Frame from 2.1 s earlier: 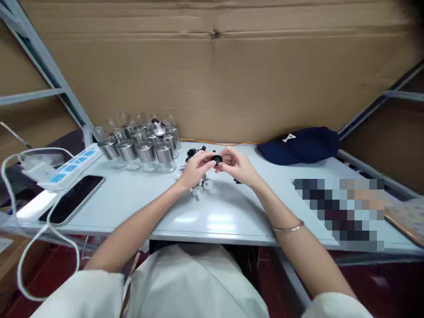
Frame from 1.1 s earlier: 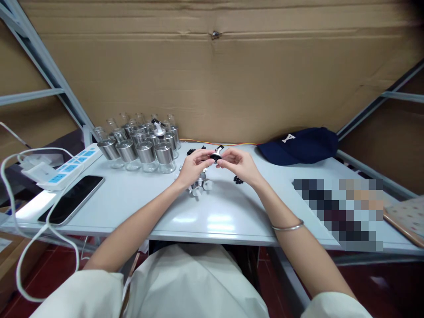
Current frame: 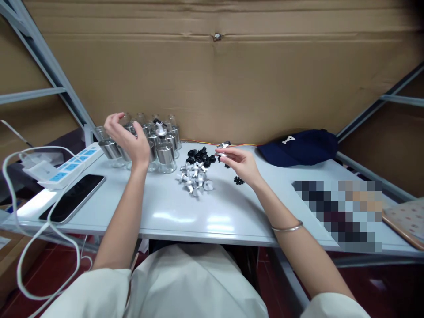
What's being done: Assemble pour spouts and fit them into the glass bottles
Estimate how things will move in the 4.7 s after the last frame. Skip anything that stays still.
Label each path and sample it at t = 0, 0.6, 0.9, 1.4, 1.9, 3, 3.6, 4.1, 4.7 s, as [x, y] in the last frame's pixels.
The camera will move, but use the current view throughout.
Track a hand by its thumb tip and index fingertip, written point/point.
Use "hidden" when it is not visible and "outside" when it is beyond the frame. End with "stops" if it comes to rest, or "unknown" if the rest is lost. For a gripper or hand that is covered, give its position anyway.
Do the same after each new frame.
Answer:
assembled silver and black pour spout: [223, 154] [224, 153] [228, 151] [233, 147] [235, 146] [232, 155] [232, 161] stops
glass bottle with steel sleeve: [150, 155] [145, 150] [139, 150] [212, 197] [222, 186] [222, 189] [222, 192] stops
left hand: [136, 127]/[126, 115] [149, 131]/[147, 125] [124, 116]/[111, 103] [231, 160]/[221, 140] [239, 169]/[228, 157] [236, 174]/[226, 153] [235, 176]/[226, 165] [235, 177]/[225, 168] [234, 176]/[224, 169]
right hand: [219, 159]/[216, 152] [220, 156]/[217, 151] [224, 152]/[221, 148] [233, 144]/[227, 143] [236, 143]/[230, 143] [247, 166]/[224, 154] [246, 175]/[224, 159] [242, 180]/[223, 162] [236, 179]/[222, 164]

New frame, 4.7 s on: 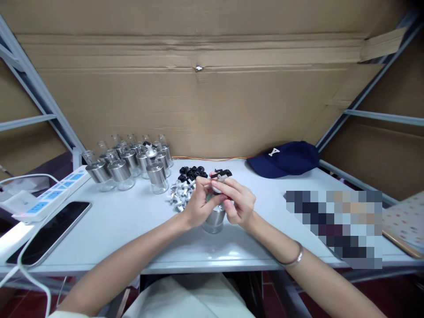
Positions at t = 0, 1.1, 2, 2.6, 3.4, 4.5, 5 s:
assembled silver and black pour spout: [219, 184] [220, 184] [121, 146] [130, 151] stops
glass bottle with steel sleeve: [215, 214] [215, 213] [137, 182] [138, 172] [131, 161] stops
silver spout nozzle: hidden hidden hidden hidden hidden [202, 193] [205, 177]
left hand: [223, 196]/[213, 189] [215, 182]/[229, 191] [126, 148]/[128, 146] [136, 156]/[127, 150] [187, 181]/[192, 179] [187, 182]/[192, 182] [206, 210]/[204, 191]
right hand: [225, 199]/[210, 184] [223, 181]/[226, 196] [241, 162]/[227, 166] [235, 166]/[223, 170] [213, 188]/[206, 188] [204, 198]/[200, 196] [214, 183]/[211, 182]

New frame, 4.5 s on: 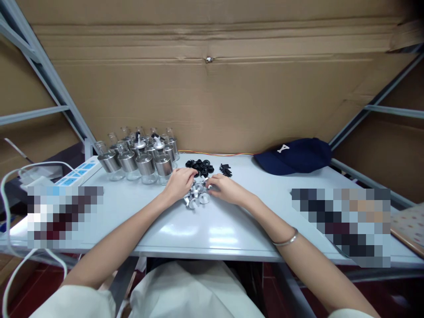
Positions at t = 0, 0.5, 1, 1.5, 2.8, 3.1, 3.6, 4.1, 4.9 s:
silver spout nozzle: [207, 186] [211, 171] [209, 171] [210, 179] [216, 182] stops
small black spout fitting: hidden hidden hidden hidden hidden hidden hidden [236, 185] [220, 178]
left hand: [193, 175]/[198, 175] [211, 202]/[210, 184] [206, 184]/[203, 174] [209, 193]/[211, 181] [214, 196]/[219, 188] [214, 196]/[220, 189] [214, 197]/[220, 190] [214, 197]/[220, 191] [214, 195]/[219, 188]
right hand: [209, 191]/[205, 189] [220, 177]/[217, 176] [219, 174]/[216, 174] [216, 177]/[211, 179] [232, 175]/[233, 180] [232, 184]/[234, 186] [230, 182]/[236, 186] [235, 184]/[238, 186] [219, 180]/[219, 176]

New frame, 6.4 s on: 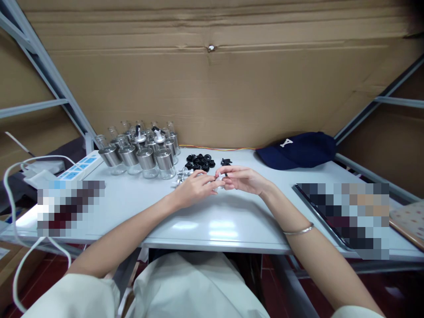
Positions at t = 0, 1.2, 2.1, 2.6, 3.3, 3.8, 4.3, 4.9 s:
silver spout nozzle: [218, 179] [218, 177] [217, 180] [222, 166] [228, 164] [218, 170] stops
small black spout fitting: [225, 175] [221, 172] [222, 164] [223, 160] hidden hidden hidden hidden
black round stopper: hidden hidden hidden [193, 158] [203, 168] [206, 173] [210, 171] [212, 171]
left hand: [216, 192]/[223, 183] [214, 189]/[220, 180] [215, 190]/[218, 177] [188, 155]/[195, 149] [206, 175]/[205, 165] [214, 181]/[203, 170] [211, 178]/[208, 171] [211, 175]/[208, 171]
right hand: [226, 177]/[218, 175] [220, 167]/[229, 179] [215, 174]/[217, 178] [224, 159]/[226, 165] [232, 161]/[233, 162] [220, 168]/[220, 169] [220, 167]/[221, 167] [218, 173]/[220, 172]

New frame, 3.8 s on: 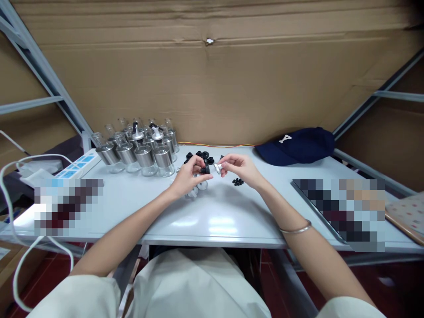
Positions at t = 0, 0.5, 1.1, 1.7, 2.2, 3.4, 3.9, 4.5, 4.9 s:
left hand: [213, 177]/[202, 167] [210, 175]/[207, 168] [210, 172]/[207, 168] [212, 176]/[207, 173] [212, 176]/[203, 173] [214, 177]/[211, 168] [212, 180]/[214, 172] [209, 181]/[211, 174] [210, 181]/[213, 169]
right hand: [219, 164]/[219, 166] [219, 164]/[220, 164] [217, 169]/[219, 168] [216, 172]/[220, 171] [212, 171]/[208, 166] [214, 177]/[210, 176] [213, 179]/[209, 178] [215, 181]/[205, 177] [214, 180]/[208, 173]

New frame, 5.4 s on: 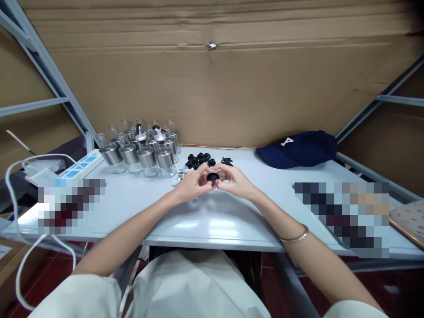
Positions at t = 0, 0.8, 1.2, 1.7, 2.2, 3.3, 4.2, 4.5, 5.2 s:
silver spout nozzle: [213, 173] [214, 164] [214, 166] stops
small black spout fitting: hidden [214, 156] [215, 160] [214, 161] [213, 161] [214, 165] [214, 164] stops
black spout flip lid: hidden hidden hidden hidden hidden [231, 160] [216, 161] stops
left hand: [212, 185]/[212, 177] [212, 174]/[213, 166] [213, 177]/[212, 169] [215, 182]/[218, 166] [212, 179]/[219, 169] [214, 183]/[217, 169] [213, 183]/[210, 154] stops
right hand: [215, 185]/[210, 178] [216, 170]/[219, 166] [214, 173]/[216, 172] [213, 174]/[215, 172] [238, 158]/[234, 158] [237, 162]/[232, 163] [222, 163]/[215, 163] [222, 164]/[215, 164] [220, 165]/[214, 161]

